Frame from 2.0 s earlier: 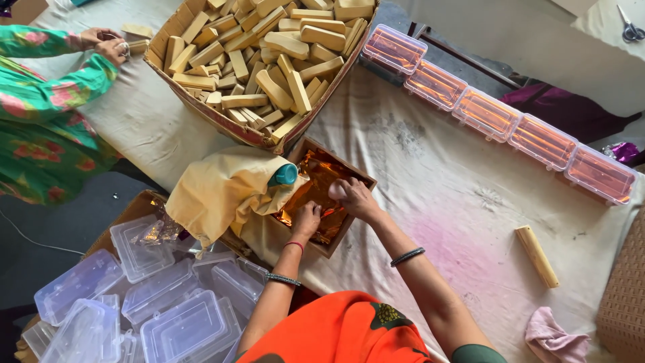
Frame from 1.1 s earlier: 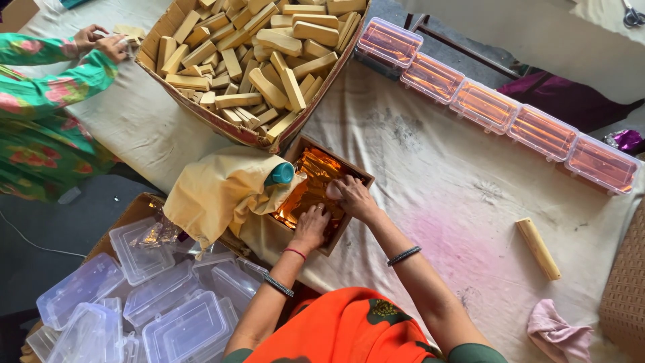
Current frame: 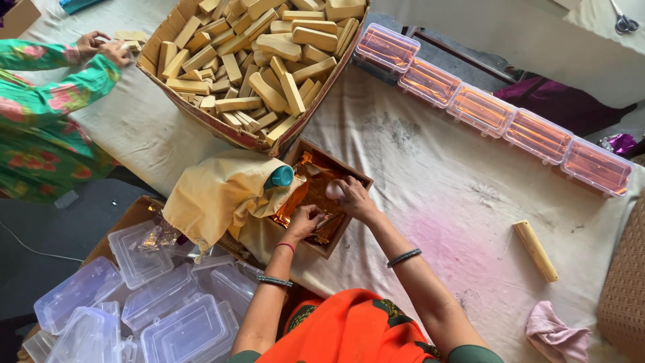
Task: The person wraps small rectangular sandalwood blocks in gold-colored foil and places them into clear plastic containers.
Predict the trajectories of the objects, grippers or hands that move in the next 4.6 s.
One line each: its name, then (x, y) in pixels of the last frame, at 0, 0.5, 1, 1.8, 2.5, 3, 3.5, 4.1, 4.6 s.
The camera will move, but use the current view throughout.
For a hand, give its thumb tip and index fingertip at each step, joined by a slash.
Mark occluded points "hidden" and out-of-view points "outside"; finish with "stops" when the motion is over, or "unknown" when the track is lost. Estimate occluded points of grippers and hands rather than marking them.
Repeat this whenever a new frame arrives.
gold and silver foil sheet: (316, 202) (316, 202) (316, 203) (344, 196) (459, 262) (468, 255) (468, 286) (465, 243) (466, 243)
small pale pink jar: (335, 190) (334, 189) (335, 205) (332, 208) stops
left hand: (324, 215)/(319, 214) (320, 218)/(318, 215) (305, 199)/(307, 202) (354, 202)/(354, 194) (443, 250)/(441, 246) (458, 237)/(459, 240) (461, 241)/(459, 244) (447, 231)/(451, 228) (454, 229)/(444, 217)
right hand: (339, 200)/(334, 180) (340, 200)/(334, 181) (339, 216)/(331, 191) (354, 209)/(357, 197) (483, 282)/(482, 274) (485, 277)/(480, 274) (497, 285)/(495, 283) (466, 251)/(468, 256) (471, 251)/(474, 255)

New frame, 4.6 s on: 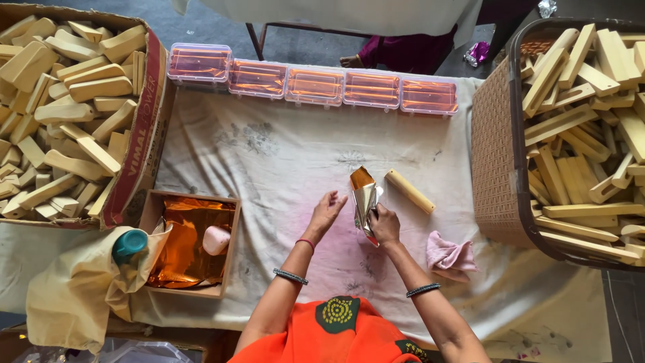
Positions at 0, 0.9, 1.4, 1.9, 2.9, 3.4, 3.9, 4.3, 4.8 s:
gold and silver foil sheet: (365, 204) (363, 200) (349, 219) stops
rectangular sandalwood block: (409, 192) (409, 192) (409, 192) (409, 192) (409, 192) (409, 192) (401, 184) (368, 193) (349, 196)
left hand: (345, 198)/(335, 190) (351, 203)/(348, 199) (320, 255)/(318, 257) (362, 219)/(364, 201) (366, 242)/(355, 203) (365, 246)/(355, 206) stops
right hand: (369, 210)/(374, 211) (369, 211)/(371, 208) (363, 208)/(372, 211) (367, 208)/(374, 207) (386, 258)/(381, 250) (401, 213)/(405, 208) (402, 194)/(406, 182) (376, 204)/(378, 191) (358, 204)/(356, 191)

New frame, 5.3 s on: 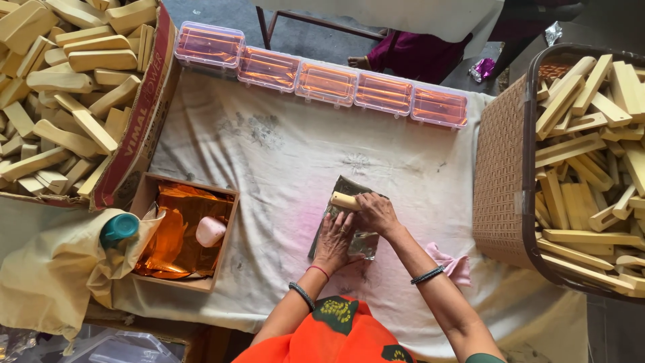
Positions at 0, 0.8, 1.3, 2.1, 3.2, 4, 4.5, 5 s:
gold and silver foil sheet: (348, 221) (347, 230) (356, 228) (353, 233) (355, 235) (353, 235) (354, 232) (353, 229)
rectangular sandalwood block: (353, 203) (352, 205) (354, 207) (354, 206) (364, 209) (364, 207) (359, 205) (354, 205)
left hand: (364, 258)/(355, 218) (361, 242)/(351, 216) (345, 219)/(352, 206) (345, 226)/(351, 211) (351, 211)/(352, 199) (346, 207)/(349, 203) (346, 207)/(349, 203) (349, 235)/(347, 223)
right hand: (360, 210)/(358, 198) (361, 216)/(359, 200) (371, 206)/(372, 192) (358, 216)/(362, 212) (365, 230)/(364, 215) (371, 211)/(374, 203) stops

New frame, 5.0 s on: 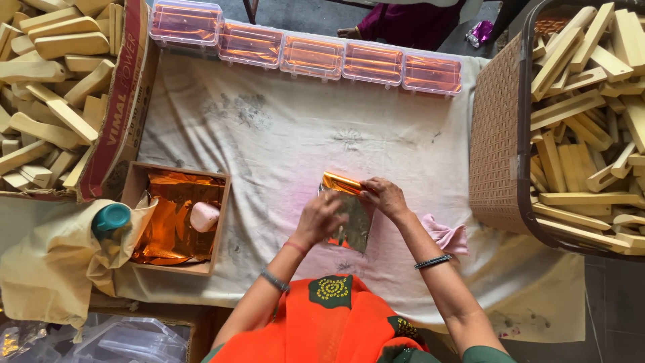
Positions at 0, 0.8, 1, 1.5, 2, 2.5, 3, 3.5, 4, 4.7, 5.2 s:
gold and silver foil sheet: (348, 210) (341, 198) (341, 199) (341, 200) (341, 214) (344, 206) (348, 202) (352, 201) (351, 202) (342, 198) (343, 200)
rectangular sandalwood block: (346, 186) (346, 185) (345, 185) (344, 186) (344, 189) (352, 190) (349, 190) (352, 192) (351, 197) (343, 194) (343, 193)
left hand: (342, 216)/(340, 204) (331, 224)/(331, 222) (332, 223)/(331, 220) (342, 236)/(335, 228) (328, 197)/(327, 194) (336, 192)/(339, 181) (329, 190)/(334, 182) (340, 192)/(344, 178) (340, 195)/(342, 193) (332, 214)/(319, 199) (345, 203)/(342, 201)
right hand: (361, 193)/(362, 183) (360, 193)/(361, 184) (360, 194)/(361, 184) (360, 194)/(361, 185) (359, 199)/(360, 187) (360, 199)/(361, 187) (360, 202)/(362, 187) (360, 204)/(363, 193) (359, 206)/(361, 194) stops

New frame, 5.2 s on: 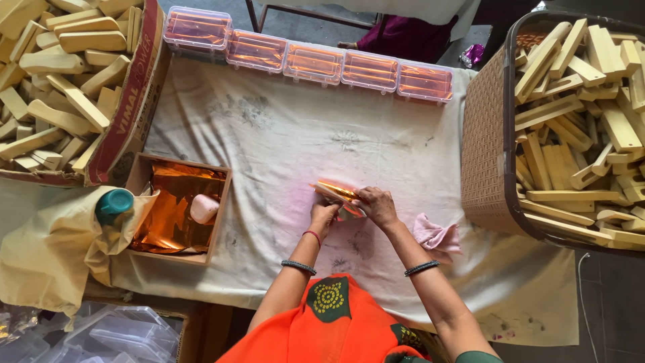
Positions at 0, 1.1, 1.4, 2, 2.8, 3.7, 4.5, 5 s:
gold and silver foil sheet: (341, 199) (334, 202) (344, 206) (353, 210) (351, 208) (350, 215) (331, 217) (339, 219)
rectangular sandalwood block: (341, 192) (338, 195) (345, 200) (353, 203) (351, 202) (350, 205) (336, 207) (338, 213)
left hand: (342, 203)/(340, 202) (333, 234)/(330, 245) (338, 185)/(338, 185) (336, 194)/(338, 197) (336, 196)/(338, 196) (335, 206)/(337, 204) (339, 256)/(338, 240) (328, 207)/(331, 201)
right hand: (351, 202)/(354, 192) (351, 207)/(353, 198) (352, 208)/(353, 199) (380, 224)/(391, 207) (361, 223)/(363, 222) (355, 204)/(356, 195) (347, 219)/(348, 207) (349, 222)/(347, 211)

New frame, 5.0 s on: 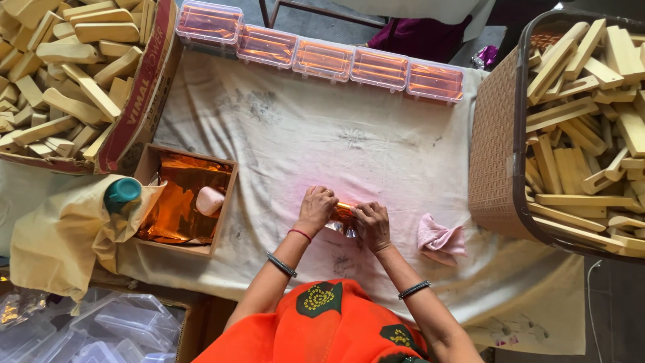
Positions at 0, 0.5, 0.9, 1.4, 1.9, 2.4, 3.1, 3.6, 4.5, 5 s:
gold and silver foil sheet: (344, 216) (343, 216) (342, 218) (341, 222) (341, 227) (334, 227) (376, 184) (451, 149) (453, 156) (453, 156)
rectangular sandalwood block: (344, 210) (343, 212) (342, 216) (341, 222) (341, 227) (334, 227) (376, 184) (451, 149) (453, 156) (453, 156)
left hand: (333, 203)/(336, 198) (334, 214)/(335, 206) (330, 213)/(333, 203) (329, 223)/(331, 214) (326, 227)/(328, 219) (321, 232)/(317, 218) (312, 242)/(305, 228) (313, 241)/(306, 226) (312, 239)/(305, 225) (342, 203)/(345, 208)
right hand: (354, 218)/(352, 207) (352, 219)/(354, 207) (350, 226)/(353, 214) (351, 228)/(353, 216) (349, 235)/(351, 227) (348, 238)/(349, 226) (383, 203)/(388, 190) (444, 165)/(455, 163) (430, 207)/(451, 196) (476, 213)/(475, 206)

